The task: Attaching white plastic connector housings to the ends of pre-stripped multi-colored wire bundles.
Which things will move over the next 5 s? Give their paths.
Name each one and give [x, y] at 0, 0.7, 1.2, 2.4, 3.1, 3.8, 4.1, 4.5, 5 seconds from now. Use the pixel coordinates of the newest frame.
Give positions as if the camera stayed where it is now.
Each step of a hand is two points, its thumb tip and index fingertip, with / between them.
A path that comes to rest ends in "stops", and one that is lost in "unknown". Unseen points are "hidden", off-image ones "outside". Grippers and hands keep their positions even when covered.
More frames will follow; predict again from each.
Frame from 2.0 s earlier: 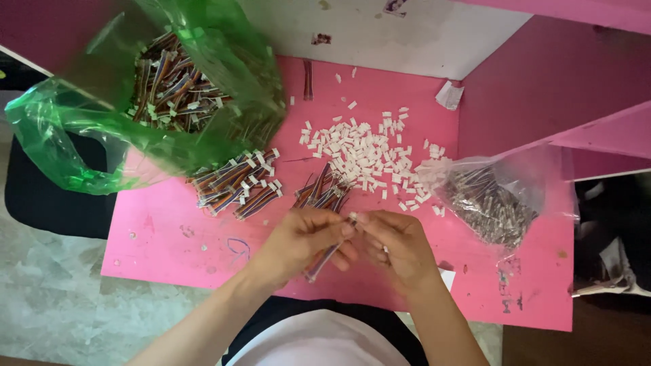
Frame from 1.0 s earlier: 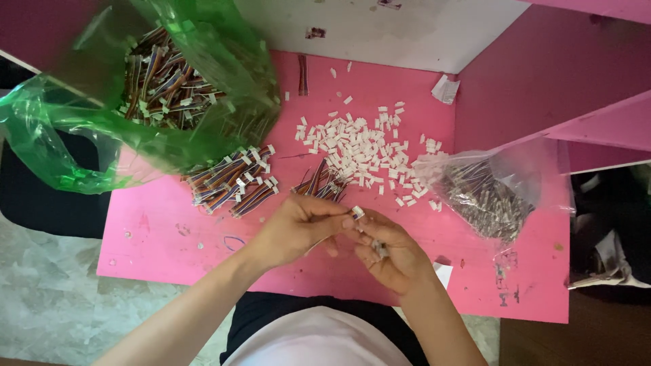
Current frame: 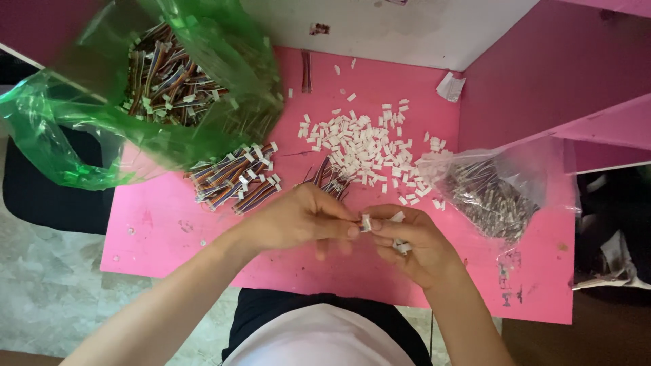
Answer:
multi-colored wire bundle: [330, 227] [327, 229] [323, 228] [321, 220] [245, 173] hidden hidden hidden hidden
multi-colored wire bundle: hidden hidden hidden hidden hidden [333, 199] [336, 204] [335, 224] [330, 234]
handful of white connector housings: [402, 245] [404, 246] [401, 244] [386, 229] [404, 230] hidden hidden hidden [382, 244]
left hand: [354, 229]/[359, 234] [352, 230]/[348, 241] [351, 227]/[348, 237] [334, 224]/[332, 224] [273, 178]/[264, 160] [329, 214]/[331, 217] [328, 184]/[342, 184] [350, 211]/[356, 218] [354, 239]/[360, 246]
right hand: [376, 227]/[366, 217] [378, 228]/[370, 218] [376, 226]/[369, 215] [354, 227]/[353, 216] [403, 195]/[385, 207] [337, 220]/[338, 229] [341, 237]/[337, 242] [369, 199]/[359, 204] [369, 217]/[354, 207]

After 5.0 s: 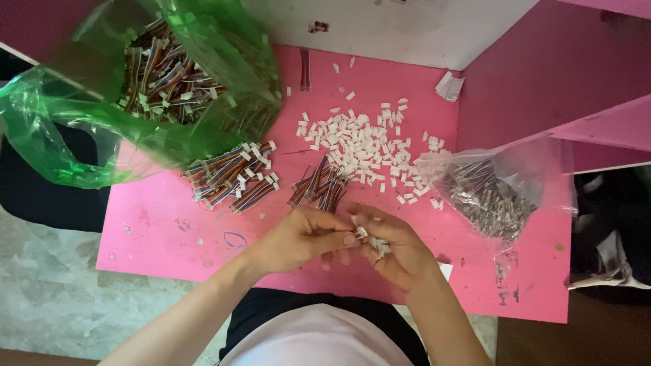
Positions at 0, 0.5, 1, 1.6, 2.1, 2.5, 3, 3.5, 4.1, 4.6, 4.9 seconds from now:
multi-colored wire bundle: [328, 237] [320, 242] [316, 241] [316, 239] [315, 236] [319, 229] [317, 223] [233, 165] hidden hidden hidden
multi-colored wire bundle: hidden hidden hidden hidden hidden hidden hidden hidden [325, 183] [340, 189] [337, 208]
handful of white connector housings: [379, 246] [388, 250] [394, 251] [394, 249] [393, 251] [387, 227] [380, 226] [394, 232] hidden hidden hidden
left hand: [351, 241]/[357, 249] [345, 243]/[349, 250] [340, 237]/[339, 249] [340, 236]/[338, 247] [342, 241]/[333, 250] [343, 241]/[338, 246] [326, 232]/[327, 235] [252, 159]/[251, 164] [324, 200]/[314, 198] [336, 199]/[347, 199] [343, 194]/[354, 196]
right hand: [366, 219]/[351, 209] [366, 238]/[352, 229] [371, 235]/[360, 228] [371, 232]/[360, 225] [364, 236]/[357, 226] [362, 234]/[356, 224] [352, 231]/[351, 221] [384, 198]/[373, 206] [346, 207]/[335, 213] [337, 219]/[337, 228] [359, 223]/[350, 223]

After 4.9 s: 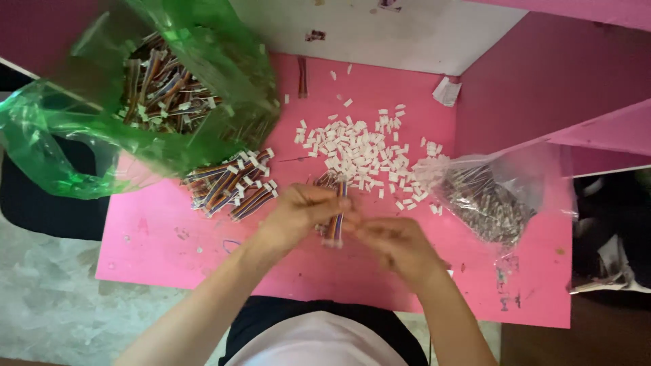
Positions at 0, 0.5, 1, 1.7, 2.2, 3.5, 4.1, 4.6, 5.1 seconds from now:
multi-colored wire bundle: [339, 213] [343, 238] [331, 221] [330, 236] [331, 244] [321, 244] [323, 247] [322, 246] [318, 245]
handful of white connector housings: hidden hidden [387, 234] [386, 248] [385, 242] [397, 239] [396, 244] [393, 244] [388, 245]
white connector housing: hidden hidden hidden hidden [365, 238] [361, 236] [363, 244] [358, 244] [352, 246]
left hand: [344, 200]/[355, 202] [362, 225]/[366, 236] [346, 214]/[356, 221] [348, 234]/[358, 241] [356, 247]/[359, 261] [346, 240]/[345, 252] [347, 244]/[344, 255] [348, 246]/[340, 255] [344, 246]/[333, 255]
right hand: [361, 229]/[351, 229] [375, 205]/[361, 209] [387, 202]/[361, 201] [373, 226]/[359, 214] [363, 226]/[353, 225] [372, 239]/[362, 229] [375, 247]/[365, 235] [365, 245]/[358, 237] [360, 248]/[355, 239]

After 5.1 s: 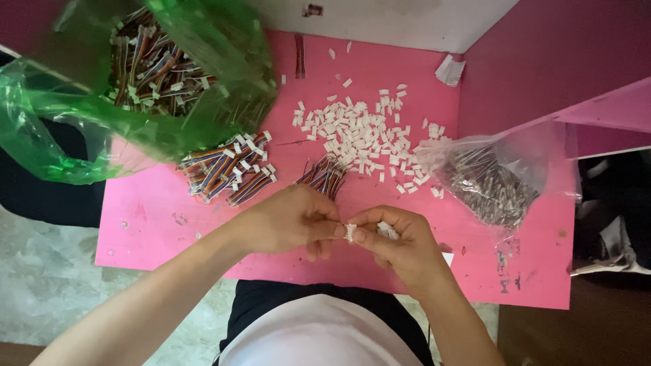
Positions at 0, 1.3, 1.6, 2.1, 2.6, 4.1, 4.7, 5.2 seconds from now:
multi-colored wire bundle: [315, 232] [316, 220] [311, 217] hidden hidden hidden hidden hidden
multi-colored wire bundle: hidden hidden hidden [309, 173] [296, 176] [336, 214] [334, 233] [334, 237]
handful of white connector housings: [388, 231] [383, 228] [377, 223] [380, 228] [364, 233] hidden hidden hidden
white connector housing: [351, 233] [350, 222] [343, 216] hidden hidden hidden hidden hidden
left hand: [342, 232]/[331, 242] [334, 230]/[334, 227] [325, 222]/[328, 218] [313, 195]/[291, 185] [296, 187]/[287, 176] [360, 214]/[362, 217] [354, 211]/[362, 224] [354, 213]/[360, 230]
right hand: [359, 235]/[354, 225] [354, 224]/[352, 217] [349, 218]/[346, 209] [369, 197]/[358, 195] [349, 205]/[337, 206] [370, 194]/[361, 197] [372, 205]/[355, 199] [367, 202]/[357, 200]

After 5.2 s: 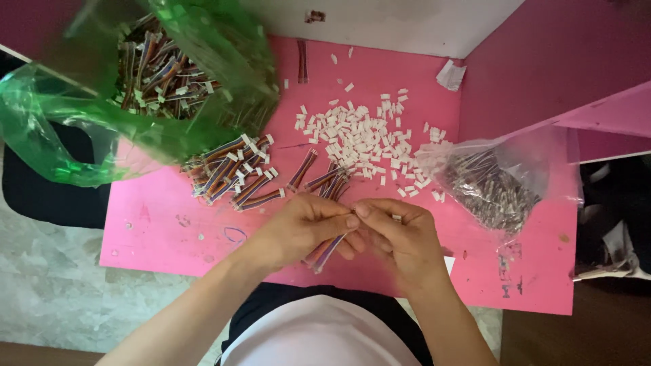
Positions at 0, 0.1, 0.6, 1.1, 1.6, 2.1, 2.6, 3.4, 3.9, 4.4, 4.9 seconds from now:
multi-colored wire bundle: [334, 243] [327, 232] [323, 241] [324, 250] [311, 242] [314, 240] [317, 231] [316, 226] [314, 223] stops
handful of white connector housings: hidden [388, 245] [381, 234] [382, 249] [398, 250] [400, 251] [390, 224] [382, 228] [377, 229] [383, 220] [379, 225]
white connector housing: hidden hidden [367, 217] [348, 230] [357, 231] [357, 228] [354, 223] [351, 222] stops
left hand: [354, 219]/[360, 237] [345, 212]/[352, 220] [343, 226]/[351, 231] [348, 249]/[351, 258] [341, 238]/[338, 248] [343, 237]/[339, 248] [343, 225]/[340, 234] [328, 234]/[321, 235] [329, 231]/[334, 227] [330, 213]/[333, 209] [335, 223]/[330, 219]
right hand: [367, 209]/[357, 206] [373, 205]/[363, 207] [375, 208]/[362, 205] [355, 223]/[341, 219] [371, 232]/[360, 224] [369, 231]/[359, 222] [362, 230]/[357, 220] [354, 227]/[353, 219] [352, 230]/[350, 220] [357, 225]/[352, 217] [352, 225]/[349, 217]

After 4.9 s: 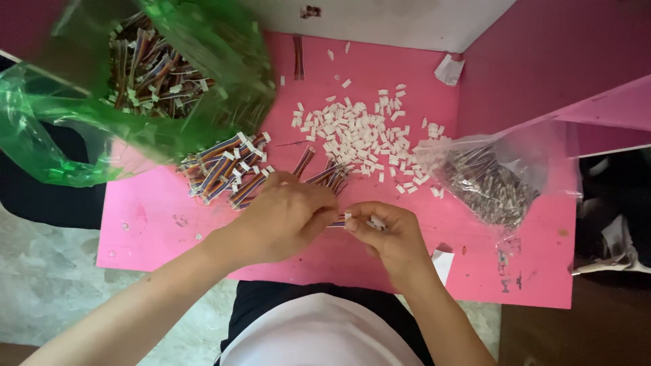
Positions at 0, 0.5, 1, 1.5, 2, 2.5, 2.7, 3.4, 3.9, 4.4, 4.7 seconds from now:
multi-colored wire bundle: [316, 220] [315, 220] [316, 216] [315, 216] [312, 217] [223, 174] hidden hidden hidden hidden hidden
multi-colored wire bundle: [301, 166] [301, 166] [301, 166] [301, 166] [301, 166] [301, 166] [293, 168] [326, 187] [331, 231] [330, 235] [330, 245]
left hand: [332, 221]/[327, 217] [327, 221]/[329, 214] [328, 220]/[327, 214] [318, 218]/[322, 212] [329, 220]/[330, 209] [256, 166]/[245, 157] [301, 187]/[279, 177] [339, 214]/[352, 208] [347, 216]/[355, 226] [348, 223]/[355, 231] [350, 232]/[356, 241]
right hand: [349, 223]/[346, 216] [348, 226]/[345, 216] [351, 226]/[346, 216] [349, 223]/[345, 214] [349, 225]/[344, 216] [374, 194]/[365, 203] [367, 194]/[353, 203] [344, 214]/[339, 213] [364, 195]/[355, 212] [362, 206]/[355, 211] [357, 205]/[348, 212]

